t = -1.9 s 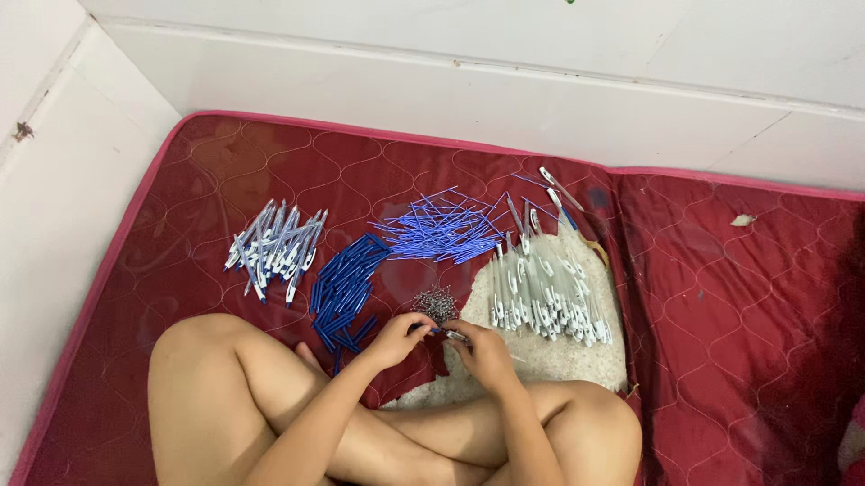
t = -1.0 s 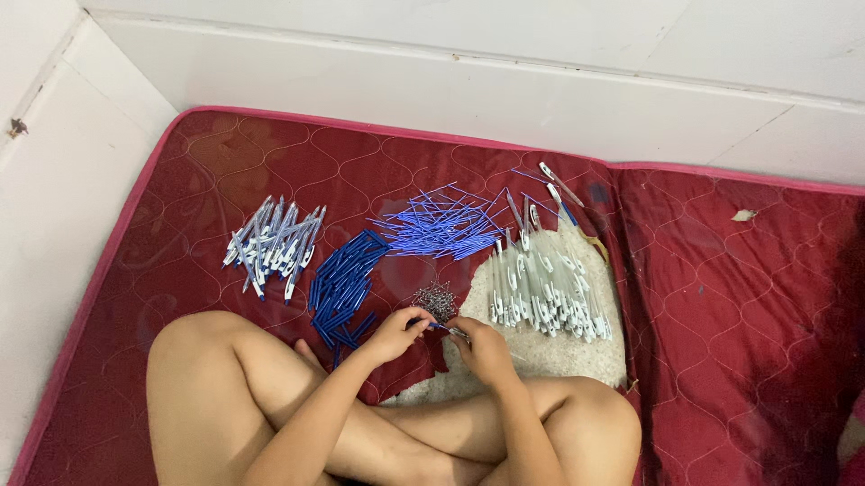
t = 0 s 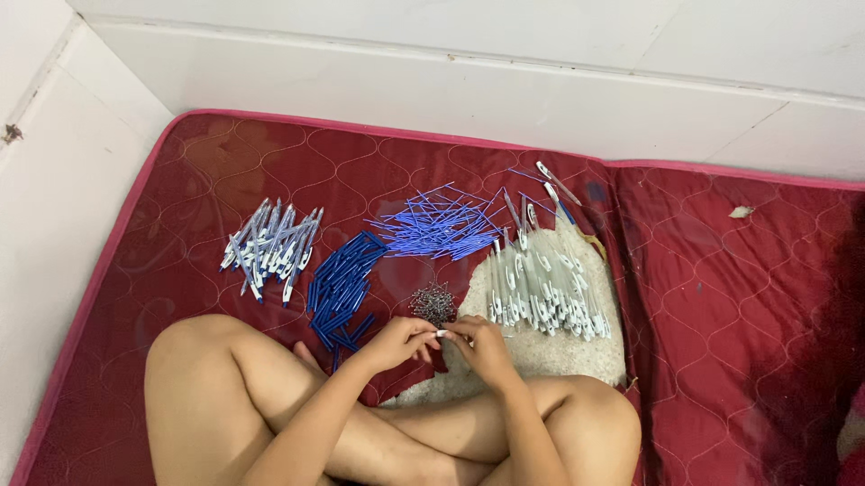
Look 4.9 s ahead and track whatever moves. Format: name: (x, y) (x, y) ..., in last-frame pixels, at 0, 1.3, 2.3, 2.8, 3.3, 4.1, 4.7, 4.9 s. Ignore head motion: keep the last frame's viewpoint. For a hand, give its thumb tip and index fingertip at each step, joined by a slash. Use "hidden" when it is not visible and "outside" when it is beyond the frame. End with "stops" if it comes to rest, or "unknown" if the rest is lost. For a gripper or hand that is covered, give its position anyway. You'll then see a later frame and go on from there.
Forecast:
clear pen barrel with white clip: (449, 335) (259, 250) hidden hidden hidden hidden hidden hidden
clear pen barrel with white clip: hidden hidden (567, 337) (520, 315) (487, 321) (478, 325) (488, 320) (490, 320)
small metal spring: hidden hidden hidden hidden (421, 300) (413, 300) (458, 326) (460, 320)
left hand: (434, 336)/(439, 332) (265, 254)/(251, 251) (382, 301)/(381, 292) (428, 291)/(429, 288) (422, 301)/(421, 296) (409, 290)/(415, 310) (459, 326)/(458, 342) (457, 323)/(456, 321)
right hand: (442, 333)/(438, 328) (496, 321)/(512, 319) (561, 328)/(557, 324) (529, 298)/(513, 300) (496, 306)/(475, 306) (479, 311)/(466, 309) (464, 324)/(468, 319) (465, 323)/(469, 313)

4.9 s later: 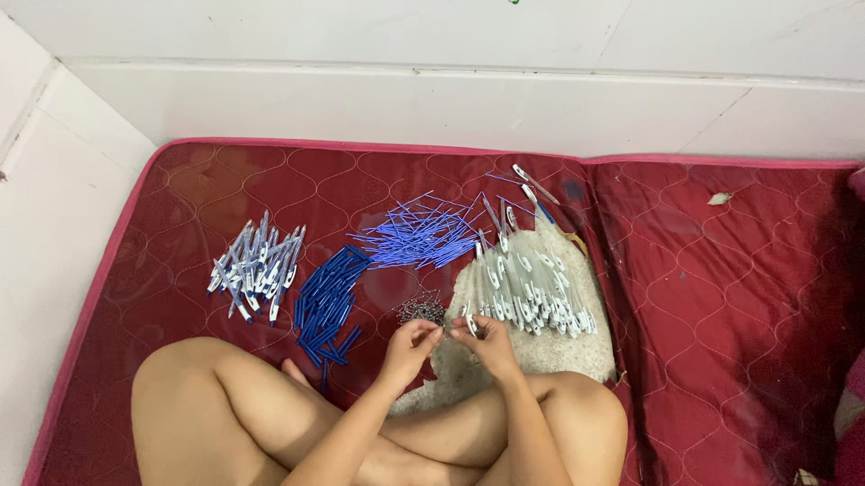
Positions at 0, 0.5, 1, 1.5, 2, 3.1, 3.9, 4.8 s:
clear pen barrel with white clip: (472, 325) (464, 329) (464, 331) (467, 329) (472, 328) (458, 336) (448, 342) (446, 345)
dark blue pen tube: hidden hidden hidden hidden hidden hidden (349, 333) (397, 340)
left hand: (440, 330)/(440, 329) (437, 314)/(435, 306) (445, 328)/(448, 323) (436, 304)/(436, 302) (426, 271)/(420, 265) (392, 333)/(395, 332) (359, 341)/(352, 328) (409, 348)/(405, 337)
right hand: (448, 331)/(451, 320) (443, 325)/(440, 320) (441, 334)/(440, 323) (445, 330)/(443, 319) (447, 323)/(448, 311) (437, 338)/(433, 328) (437, 340)/(431, 337) (428, 343)/(423, 343)

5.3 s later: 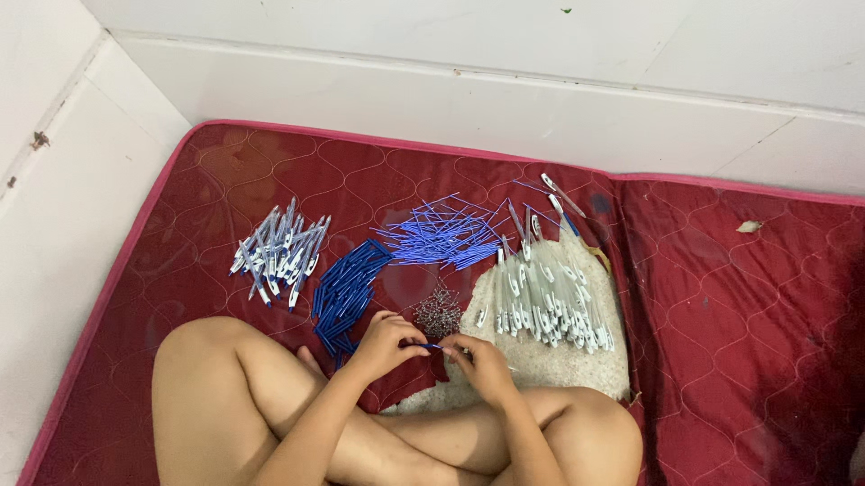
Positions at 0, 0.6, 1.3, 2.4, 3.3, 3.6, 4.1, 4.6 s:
clear pen barrel with white clip: (462, 351) (460, 357) (455, 355) (325, 249) hidden hidden hidden hidden
clear pen barrel with white clip: (484, 309) (484, 309) (484, 309) (484, 309) hidden hidden (496, 319) (447, 352)
small metal spring: hidden hidden hidden hidden hidden (426, 310) (422, 321) (439, 345)
left hand: (431, 355)/(426, 346) (439, 358)/(435, 356) (440, 363)/(439, 369) (303, 267)/(306, 265) (413, 310)/(414, 299) (425, 312)/(423, 306) (419, 323)/(423, 316) (429, 351)/(439, 346)
right hand: (445, 348)/(439, 348) (441, 357)/(436, 351) (448, 362)/(443, 351) (489, 337)/(496, 309) (484, 337)/(480, 328) (478, 332)/(485, 323) (484, 319)/(488, 305) (431, 356)/(446, 355)

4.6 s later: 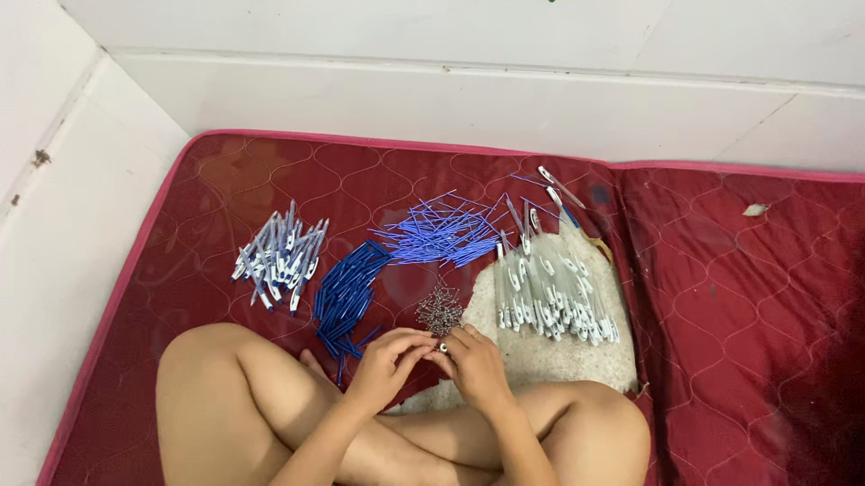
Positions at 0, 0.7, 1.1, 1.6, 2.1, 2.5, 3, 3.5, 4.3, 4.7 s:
clear pen barrel with white clip: (445, 348) (445, 347) (445, 347) (455, 331) (466, 317) (459, 324) (453, 329) (453, 348) (438, 361) (444, 353)
thin blue ink refill: hidden hidden hidden hidden (412, 282) (424, 323) (422, 328) (426, 340) (414, 354) (416, 348)
left hand: (425, 348)/(435, 342) (440, 356)/(428, 350) (437, 345)/(438, 328) (414, 271)/(410, 262) (394, 292)/(388, 292) (400, 327)/(394, 324) (400, 327)/(395, 325) (410, 339)/(403, 336) (398, 334)/(381, 317) (374, 337)/(370, 330)
right hand: (428, 353)/(445, 352) (426, 359)/(446, 354) (426, 354)/(451, 352) (442, 334)/(460, 343) (465, 322)/(463, 306) (456, 330)/(454, 314) (451, 334)/(451, 316) (448, 348)/(437, 334) (428, 364)/(422, 354) (443, 366)/(425, 345)

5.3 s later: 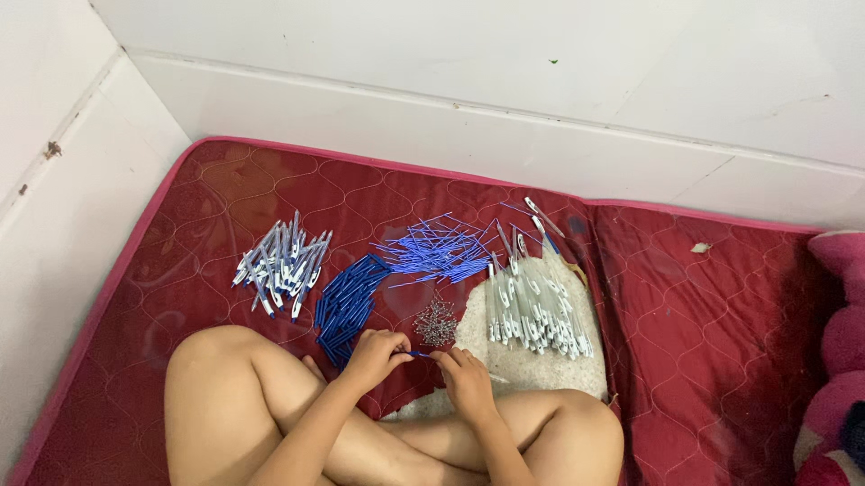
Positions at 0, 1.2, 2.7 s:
left hand: (414, 357)/(410, 350) (423, 361)/(419, 372) (420, 367)/(414, 366)
right hand: (440, 363)/(431, 353) (428, 366)/(429, 348) (421, 382)/(433, 344)

